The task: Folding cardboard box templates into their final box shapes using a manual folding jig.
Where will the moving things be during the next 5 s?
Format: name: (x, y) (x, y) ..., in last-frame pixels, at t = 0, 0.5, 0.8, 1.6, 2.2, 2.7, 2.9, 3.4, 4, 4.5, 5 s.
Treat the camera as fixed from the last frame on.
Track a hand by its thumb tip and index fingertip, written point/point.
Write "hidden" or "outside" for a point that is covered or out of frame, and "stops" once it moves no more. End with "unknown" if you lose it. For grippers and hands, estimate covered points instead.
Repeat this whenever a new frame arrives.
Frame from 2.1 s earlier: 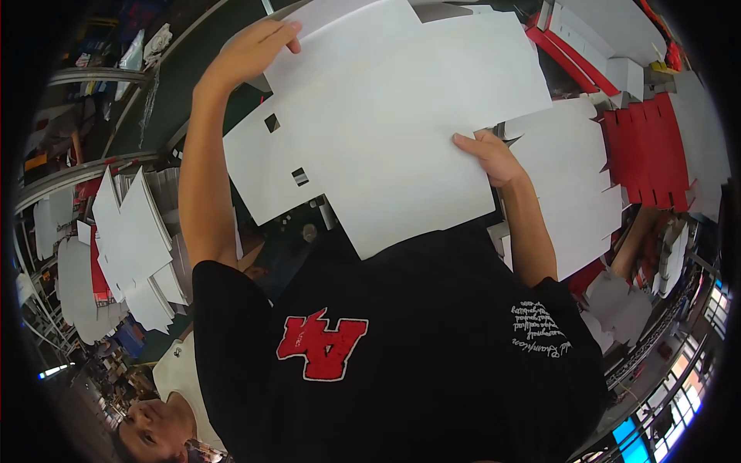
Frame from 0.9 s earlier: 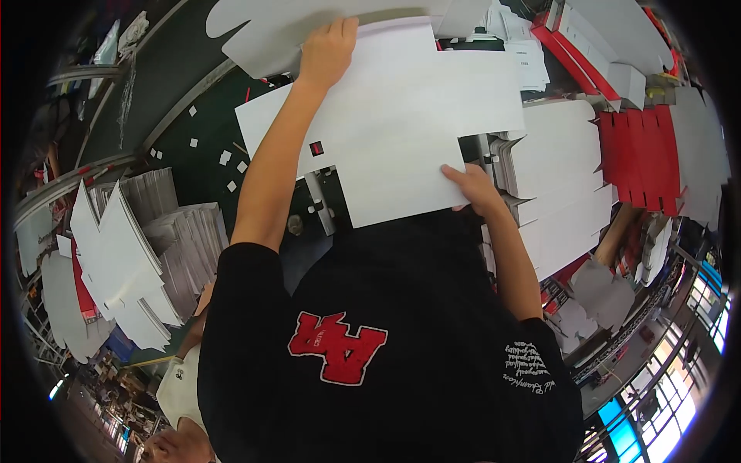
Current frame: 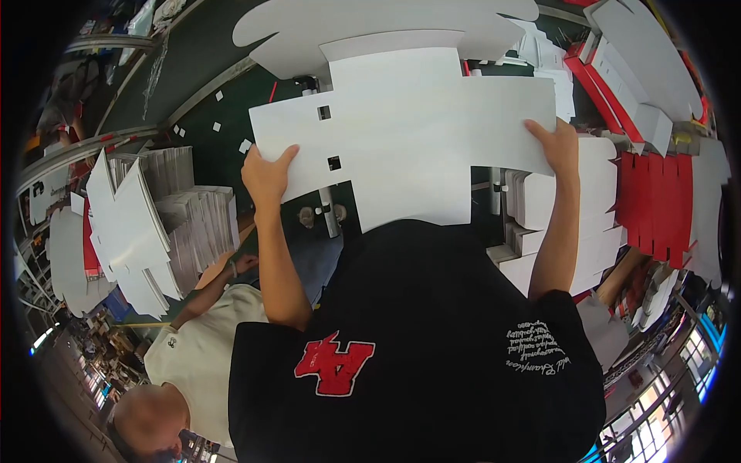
white cross-shaped cardboard insert with two square holes: (402, 130) (393, 123) (400, 99) (404, 122) (412, 119) (418, 125) (419, 131) (437, 131) stops
left hand: (299, 145)/(275, 144) (292, 122)/(270, 131) (298, 113)/(274, 122) (403, 208)/(412, 167) (406, 187)/(398, 181) (391, 187)/(368, 176) (404, 217)/(399, 201) (411, 240)/(399, 245) (429, 230)/(422, 228) (431, 214)/(424, 196) (442, 199)/(467, 197)
right hand: (529, 121)/(536, 118) (513, 103)/(515, 97) (518, 98)/(521, 99) (520, 86)/(526, 80) (437, 195)/(446, 171) (429, 205)/(435, 177) (462, 195)/(468, 173) (520, 217)/(546, 210) (512, 223)/(545, 212) stops

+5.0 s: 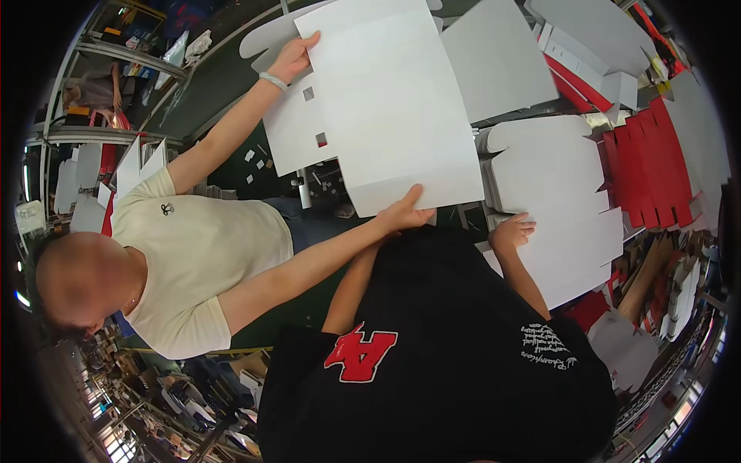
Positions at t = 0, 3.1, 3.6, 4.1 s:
left hand: (411, 183)/(436, 181) (378, 203)/(379, 206) (382, 204)/(384, 207) (386, 201)/(388, 204)

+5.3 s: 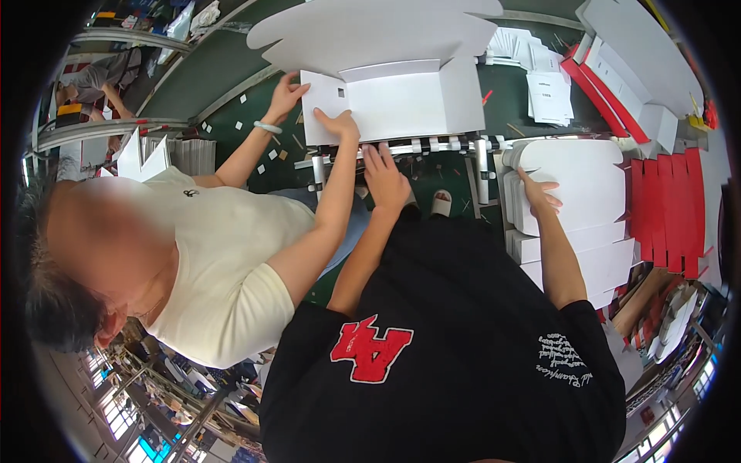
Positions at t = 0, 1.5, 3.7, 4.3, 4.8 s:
left hand: (400, 173)/(381, 144) (425, 183)/(398, 154) (435, 178)/(434, 142) (433, 156)/(425, 145) (430, 156)/(420, 139)
right hand: (521, 167)/(560, 186) (512, 179)/(558, 190) (511, 183)/(558, 188) (507, 181)/(551, 190) (512, 183)/(539, 186)

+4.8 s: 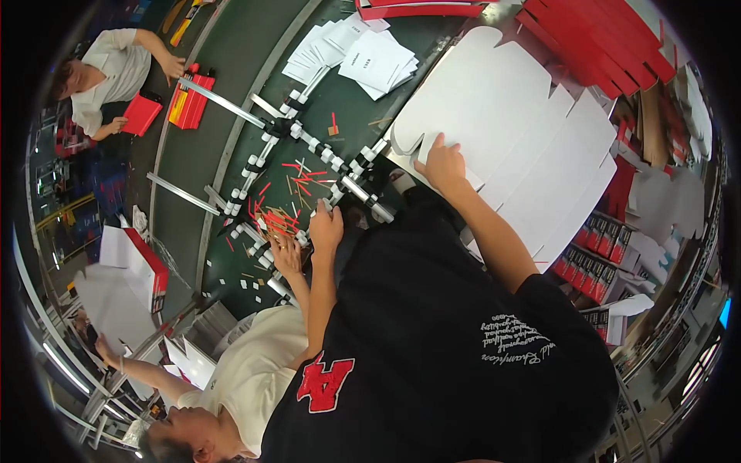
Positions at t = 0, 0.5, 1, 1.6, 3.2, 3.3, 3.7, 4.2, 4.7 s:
large red-and-white cardboard box template: (509, 145) (509, 147) (537, 179) (480, 167) (301, 154) (285, 158) (239, 192) (274, 192) (275, 200)
left hand: (339, 206)/(323, 197) (359, 225)/(345, 219) (466, 247)/(464, 229) (404, 230)/(411, 221) (238, 267)/(232, 252) (228, 264)/(223, 251) (202, 266)/(197, 267) (237, 264)/(234, 264) (238, 261)/(222, 266)
right hand: (419, 161)/(447, 137) (436, 146)/(450, 153) (446, 115)/(458, 116) (543, 231)/(538, 229) (444, 57)/(439, 60) (412, 57)/(412, 61) (311, 109)/(329, 106) (352, 133)/(360, 130) (370, 133)/(395, 123)

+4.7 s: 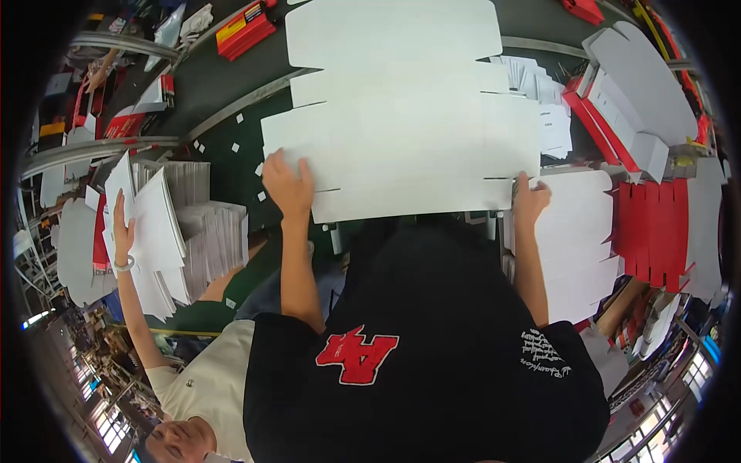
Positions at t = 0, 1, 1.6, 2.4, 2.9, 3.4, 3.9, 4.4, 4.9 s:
large red-and-white cardboard box template: (405, 139) (404, 140) (403, 142) (398, 134) (387, 140) (406, 134) stops
left hand: (308, 156)/(285, 146) (398, 151)/(376, 117) (398, 152)/(376, 121) (399, 174)/(371, 174) (366, 157)/(319, 139) (379, 183)/(341, 122) (358, 184)/(347, 137) (374, 172)/(362, 133) (368, 132)/(339, 122)
right hand: (526, 175)/(540, 184) (418, 139)/(430, 107) (414, 147)/(426, 116) (405, 47)/(411, 23) (426, 94)/(434, 87) (488, 160)/(516, 121) (478, 170)/(485, 119) (465, 172)/(459, 124) (457, 129)/(482, 116)

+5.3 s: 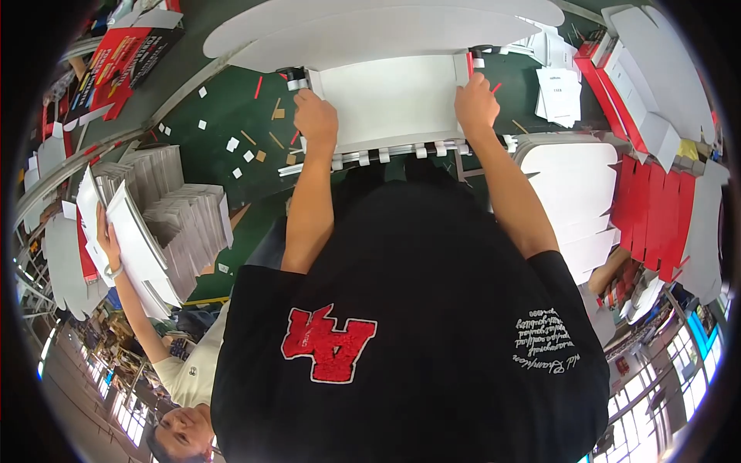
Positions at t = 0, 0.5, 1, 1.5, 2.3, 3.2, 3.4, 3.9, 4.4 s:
large red-and-white cardboard box template: (391, 98) (392, 103) (403, 90) (373, 90) (373, 90) (373, 90) hidden hidden hidden
second white cross-shaped cardboard insert with two square holes: (125, 243) (125, 243) (125, 243) (125, 243) (133, 277) (73, 190) (172, 192) (377, 127) (417, 153)
left hand: (323, 101)/(311, 97) (327, 114)/(316, 106) (316, 114)/(302, 103) (214, 159)/(196, 171) (177, 230)/(178, 235) (124, 256)/(118, 234) (172, 246)/(160, 216) (244, 209)/(228, 159) (359, 242)/(349, 201)
right hand: (458, 87)/(478, 84) (469, 93)/(476, 89) (454, 77)/(465, 66) (461, 87)/(490, 60) (232, 173)/(237, 153) (354, 130)/(346, 50) (516, 201)/(461, 112) (563, 115)/(582, 77) (586, 67)/(574, 23)

